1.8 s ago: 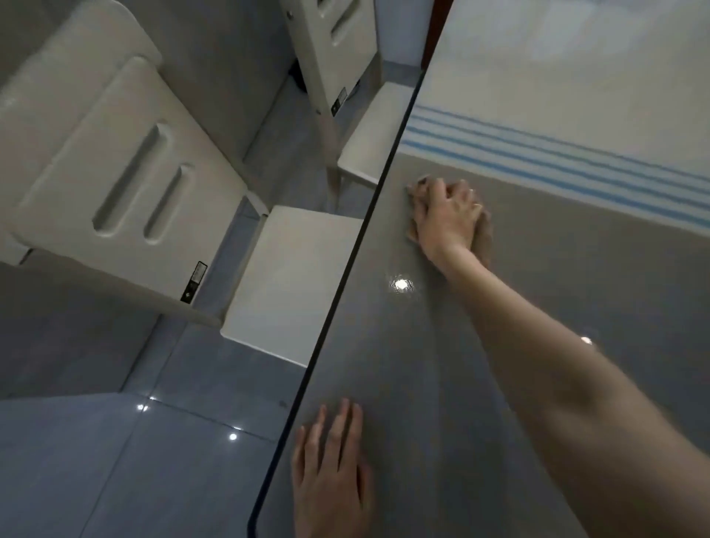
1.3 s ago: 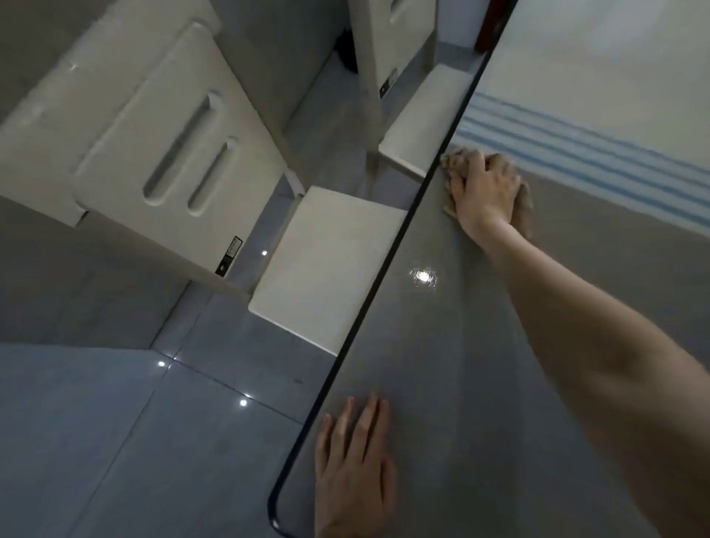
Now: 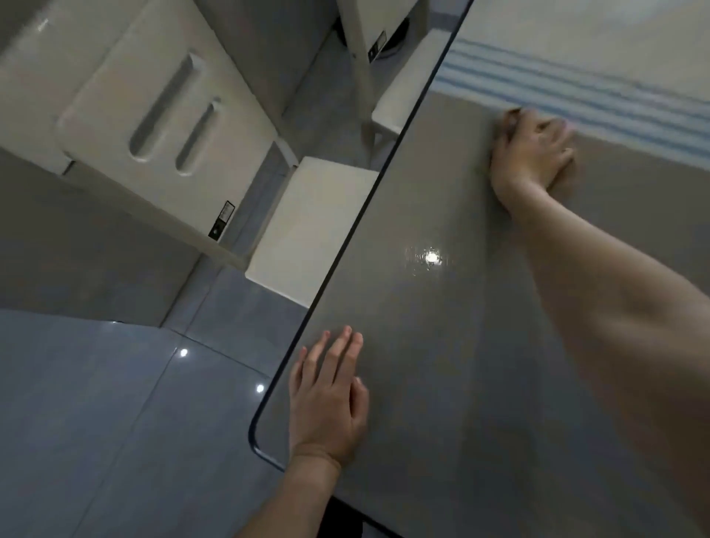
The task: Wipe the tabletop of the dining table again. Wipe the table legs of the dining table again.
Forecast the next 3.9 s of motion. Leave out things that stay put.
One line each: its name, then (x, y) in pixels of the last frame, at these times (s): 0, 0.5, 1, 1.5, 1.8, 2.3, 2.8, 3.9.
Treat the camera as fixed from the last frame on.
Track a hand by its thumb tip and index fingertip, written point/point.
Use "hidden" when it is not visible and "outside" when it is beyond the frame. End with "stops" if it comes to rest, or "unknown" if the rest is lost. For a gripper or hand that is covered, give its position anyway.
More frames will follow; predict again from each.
brown cleaning cloth: (535, 150) (610, 492) (399, 457) (594, 474) (644, 368) (502, 514) (482, 435) outside
left hand: (355, 378)/(356, 334) (358, 387)/(361, 343) (320, 382)/(345, 348) (327, 393)/(346, 353) (330, 395)/(350, 353) (328, 393)/(348, 352) (327, 390)/(348, 350) (230, 492)/(245, 478)
right hand: (506, 133)/(524, 126) (561, 465)/(572, 445) (368, 419)/(381, 418) (565, 439)/(575, 430) (618, 331)/(648, 332) (452, 497)/(460, 471) (455, 401)/(471, 400) outside

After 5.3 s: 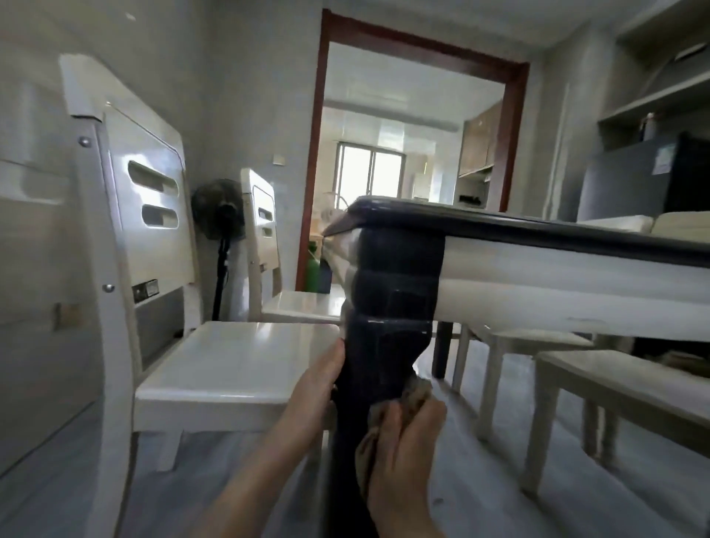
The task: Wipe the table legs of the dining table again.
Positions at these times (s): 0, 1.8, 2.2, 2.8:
brown cleaning cloth: (390, 427) hidden (413, 277) (443, 286)

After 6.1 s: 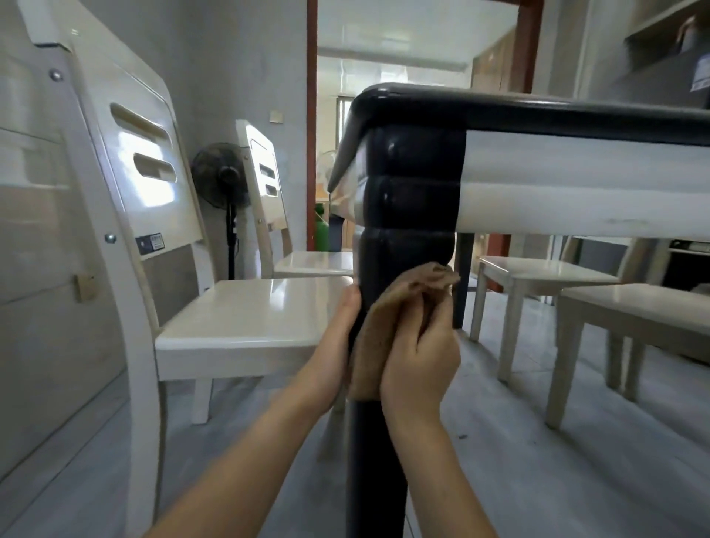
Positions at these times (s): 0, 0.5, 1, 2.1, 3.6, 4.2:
brown cleaning cloth: (394, 322) hidden hidden outside hidden hidden

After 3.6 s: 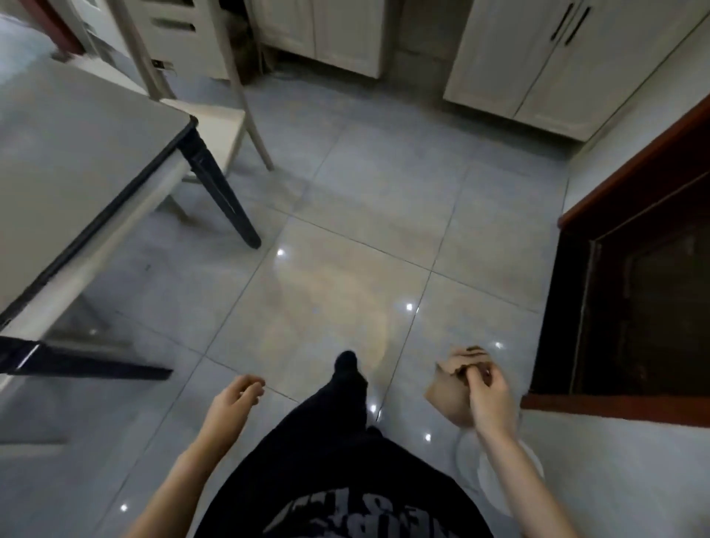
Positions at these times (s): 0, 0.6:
brown cleaning cloth: (457, 384) (484, 189)
left hand: (260, 385)/(267, 388) (321, 191)/(328, 194)
right hand: (468, 364)/(469, 362) (492, 174)/(489, 172)

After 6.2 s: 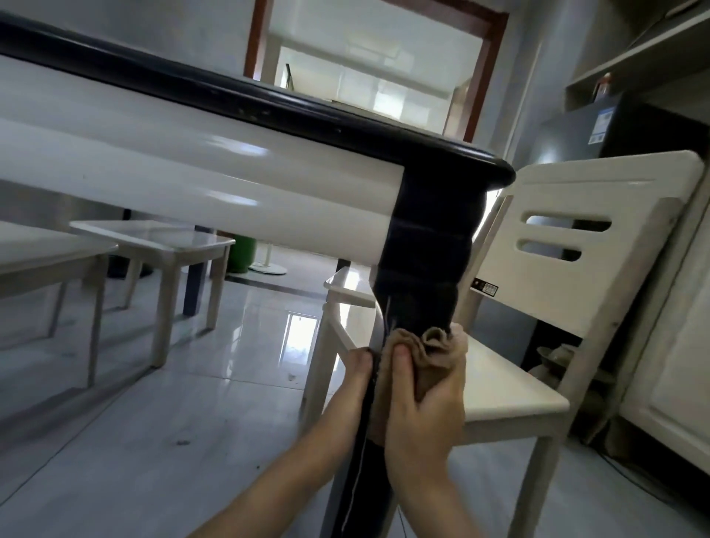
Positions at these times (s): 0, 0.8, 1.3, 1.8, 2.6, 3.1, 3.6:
brown cleaning cloth: hidden hidden (421, 481) (417, 329) (375, 404) outside (340, 530)

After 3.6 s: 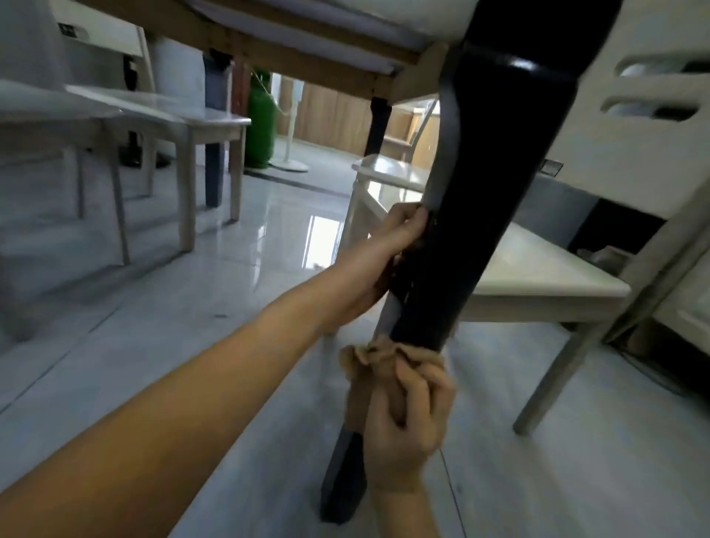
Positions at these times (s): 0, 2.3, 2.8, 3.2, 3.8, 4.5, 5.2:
brown cleaning cloth: (383, 379) (357, 478) (336, 509) (354, 464) (340, 514) (431, 357) (365, 475)
left hand: (422, 214)/(440, 226) (422, 311)/(410, 281) (419, 306)/(408, 273) (420, 308)/(408, 282) (423, 309)/(411, 284) (433, 312)/(420, 287) (424, 309)/(416, 279)
right hand: (395, 368)/(399, 358) (398, 460)/(390, 451) (343, 498)/(360, 484) (359, 452)/(367, 453) (346, 499)/(364, 480) (459, 349)/(483, 306) (400, 448)/(384, 445)

